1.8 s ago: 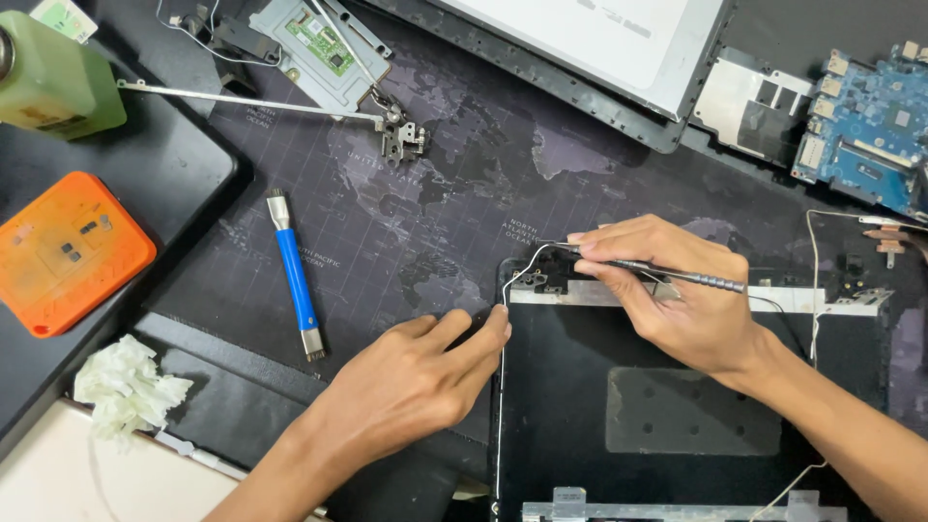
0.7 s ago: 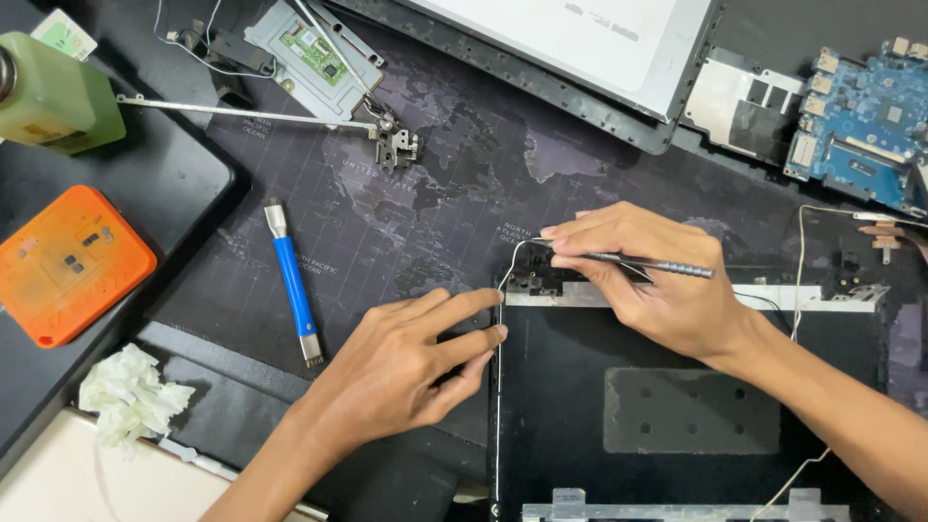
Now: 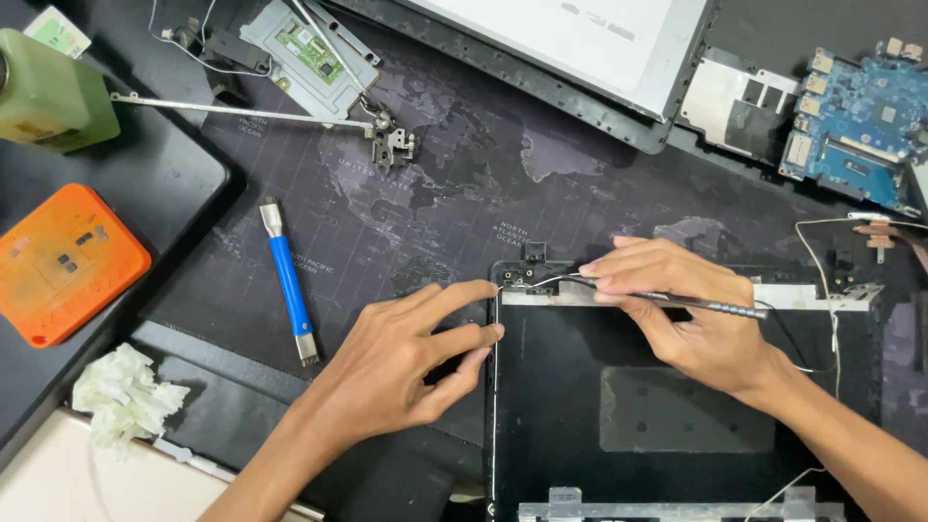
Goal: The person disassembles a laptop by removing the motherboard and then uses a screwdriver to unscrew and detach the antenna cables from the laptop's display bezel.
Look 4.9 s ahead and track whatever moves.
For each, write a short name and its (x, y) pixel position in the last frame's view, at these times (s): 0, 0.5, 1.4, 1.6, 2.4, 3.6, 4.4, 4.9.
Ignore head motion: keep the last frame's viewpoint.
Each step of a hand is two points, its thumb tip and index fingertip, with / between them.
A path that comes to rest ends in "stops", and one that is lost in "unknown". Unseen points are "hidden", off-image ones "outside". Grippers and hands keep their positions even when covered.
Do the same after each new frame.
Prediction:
metal tweezers: (667, 297) (671, 284) (674, 299) (669, 294) (665, 311) (665, 313) outside outside
black laptop lid cover: (686, 397) (686, 397) (686, 397) (686, 397) (703, 415) (700, 418) (701, 390) (699, 381)
white antenna cable: (563, 278) (566, 273) (566, 289) (568, 283) (569, 283) (575, 276) (821, 329) hidden
copper heatsink with fin block: (899, 236) (899, 236) (899, 236) (899, 236) (899, 236) (899, 236) (899, 236) outside
left hand: (475, 359)/(489, 338) (483, 364)/(489, 342) (494, 370)/(520, 305) (495, 370)/(523, 305) (506, 375)/(534, 307) (509, 361)/(542, 300) outside outside
right hand: (612, 297)/(607, 283) (617, 289)/(613, 275) (616, 304)/(614, 291) (618, 298)/(614, 285) (611, 309)/(610, 301) (620, 313)/(614, 302) outside outside

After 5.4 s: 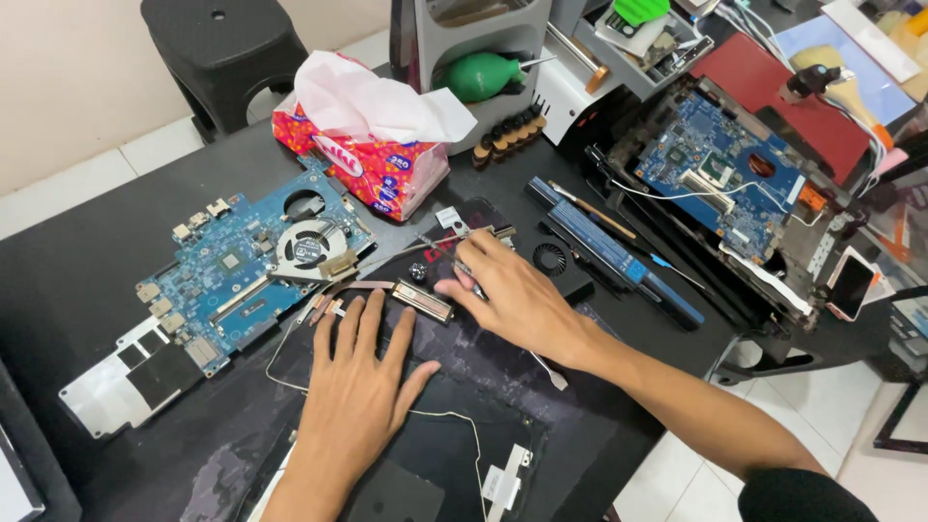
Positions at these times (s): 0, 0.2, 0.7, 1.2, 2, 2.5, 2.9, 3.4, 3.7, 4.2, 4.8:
metal tweezers: (471, 284) (436, 267) (462, 228) (479, 206) (543, 198) (589, 163) (584, 154) (605, 146) (571, 167) (566, 173) (578, 175)
copper heatsink with fin block: (415, 296) (412, 280) (444, 242) (453, 303) stops
grey display cable: (339, 265) (339, 265) (339, 265) (339, 265) (384, 262) (387, 259) (385, 262) (381, 272) stops
small wooden-handled brush: (597, 216) (597, 216) (597, 216) (597, 216) hidden hidden hidden (578, 169) (556, 222) (542, 212) (527, 210)
small metal hinge piece: (418, 271) (418, 271) (418, 271) (418, 271) hidden hidden hidden (484, 207) (489, 211) hidden hidden
left hand: (435, 367)/(403, 310) (439, 356)/(408, 298) (435, 332)/(407, 275) (423, 306)/(403, 285) (482, 263)/(477, 243) (493, 245)/(487, 234) (492, 241)/(488, 225) (489, 215)/(492, 197) (491, 222)/(490, 199) (482, 218)/(500, 177) (442, 250)/(460, 197)
right hand: (445, 286)/(470, 270) (424, 302)/(459, 284) (462, 265)/(482, 249) (463, 241)/(490, 220) (515, 227)/(545, 201) (559, 196)/(586, 177) (569, 178)/(593, 176) (576, 179)/(589, 167) (538, 207)/(566, 202) (535, 208)/(545, 203) (536, 195)/(549, 179)

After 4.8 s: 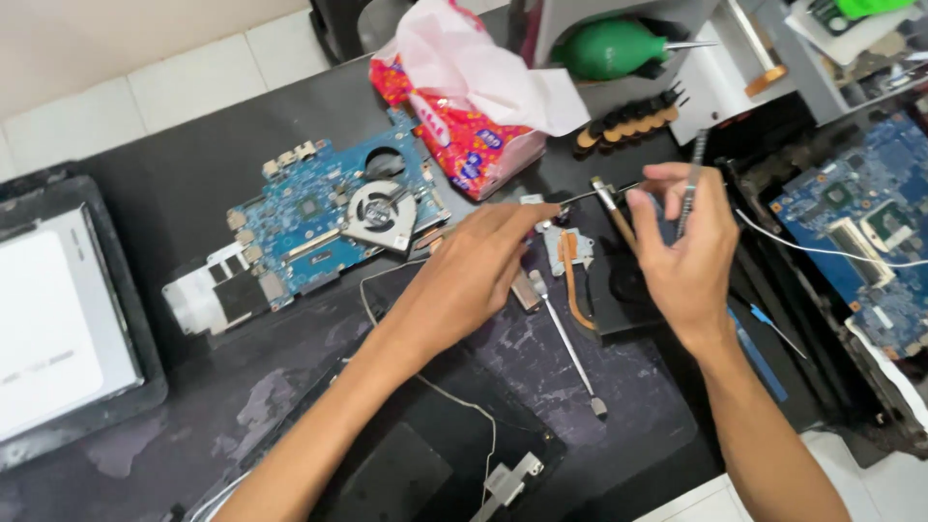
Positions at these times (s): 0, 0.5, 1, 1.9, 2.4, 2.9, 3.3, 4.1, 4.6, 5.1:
metal tweezers: (690, 188) (481, 244) (178, 473) outside outside outside outside outside stops
black laptop lid cover: (399, 464) (399, 464) (400, 489) (356, 520) outside stops
left hand: (513, 246)/(546, 196) (145, 507)/(138, 476) outside outside outside outside outside outside outside outside
right hand: (632, 200)/(654, 186) (493, 267)/(490, 277) (180, 492)/(166, 468) outside outside outside outside outside outside outside

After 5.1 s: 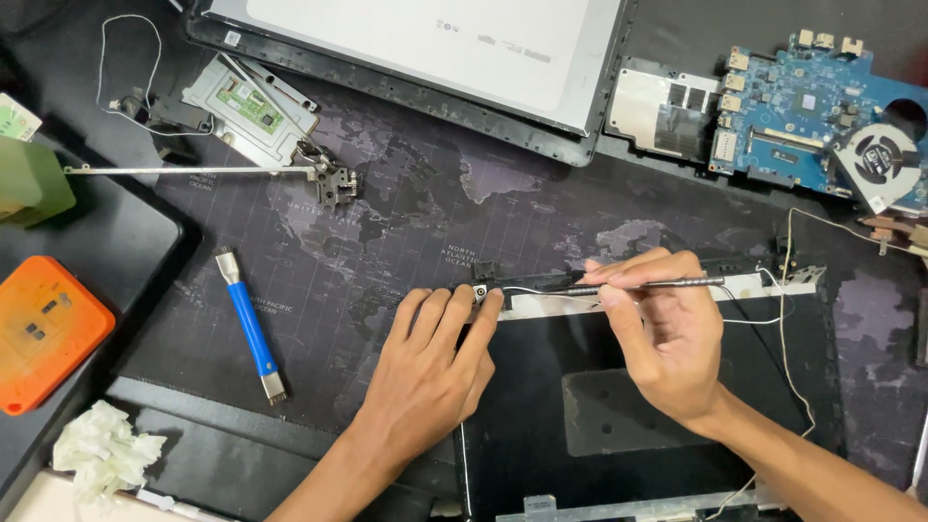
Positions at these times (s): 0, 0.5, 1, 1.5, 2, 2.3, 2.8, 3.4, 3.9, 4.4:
metal tweezers: (632, 287) (643, 285) (651, 282) (740, 241) (658, 372) (649, 368) (648, 363) (648, 356) (644, 359) (675, 356)
white antenna cable: (534, 293) (546, 300) (557, 308) (582, 313) (582, 306) (581, 309) (580, 305) (583, 288) (580, 287) (593, 287)
left hand: (479, 350)/(492, 288) (482, 348)/(500, 287) (485, 358)/(517, 289) (486, 358)/(520, 292) (487, 356)/(532, 292) (486, 353)/(532, 288) (488, 353)/(533, 291) (489, 356)/(533, 296) (493, 353)/(536, 290) (505, 356)/(539, 292)
right hand: (606, 295)/(621, 277) (616, 289)/(630, 276) (624, 281)/(638, 271) (712, 240)/(730, 239) (626, 371)/(644, 361) (620, 367)/(634, 357) (621, 359)/(633, 347) (626, 354)/(634, 341) (635, 352)/(627, 344) (650, 341)/(661, 338)

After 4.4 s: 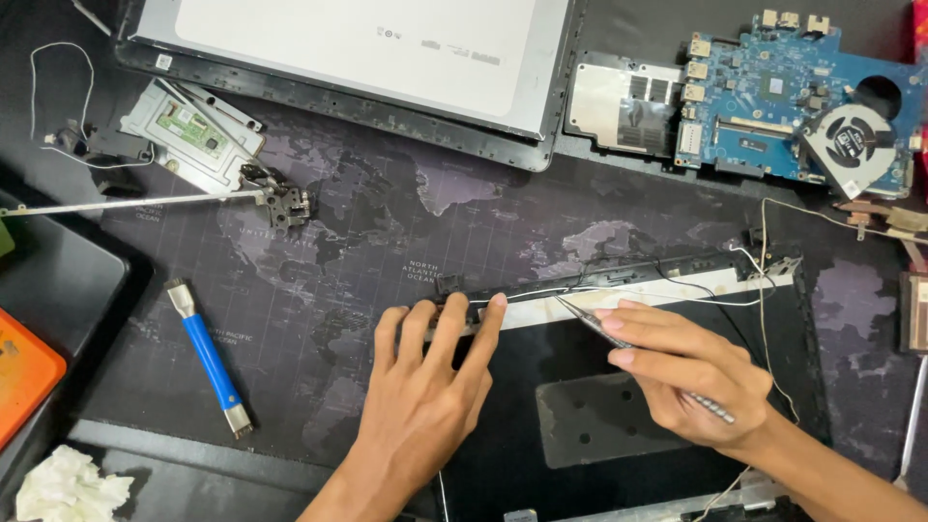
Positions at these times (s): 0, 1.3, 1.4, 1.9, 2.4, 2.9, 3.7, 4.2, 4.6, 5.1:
metal tweezers: (644, 360) (667, 359) (667, 362) (678, 354) (681, 345) (677, 350) (600, 357) (603, 238) (595, 248) (605, 245)
white antenna cable: (560, 291) (581, 294) (579, 298) (589, 290) (592, 284) (581, 286) (542, 292) (543, 310) (539, 320) (537, 312)
left hand: (476, 368)/(502, 302) (528, 350)/(551, 293) (528, 352)/(551, 293) (521, 347)/(543, 295) (505, 340)/(519, 300) (482, 326)/(501, 283) (478, 331)/(494, 289) (482, 334)/(499, 294) (488, 339)/(502, 302) (457, 326)/(470, 289)
right hand: (619, 345)/(627, 342) (649, 350)/(652, 348) (648, 355)/(650, 351) (655, 344)/(662, 340) (653, 335)/(664, 330) (644, 341)/(657, 334) (586, 351)/(582, 345) (596, 250)/(597, 230) (589, 257)/(592, 239) (599, 250)/(602, 238)

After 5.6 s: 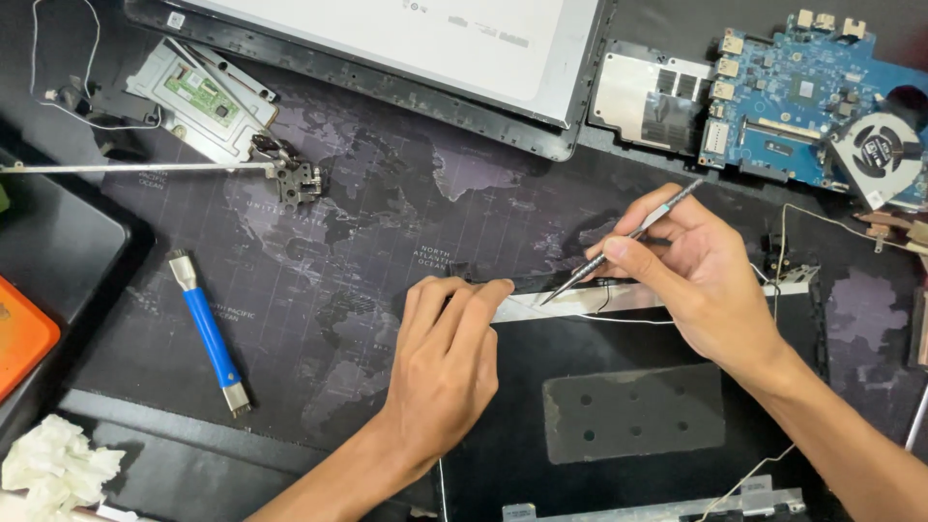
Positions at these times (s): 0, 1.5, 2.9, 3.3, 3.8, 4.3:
metal tweezers: (621, 241) (583, 388) (606, 385) stops
white antenna cable: (558, 312) (557, 296) (566, 291) stops
left hand: (483, 321)/(504, 283) (496, 344)/(512, 296) stops
right hand: (617, 246)/(621, 233) (577, 367)/(567, 390) (603, 351)/(588, 377) (602, 355)/(592, 379) (600, 358)/(590, 382) (596, 362)/(587, 382)

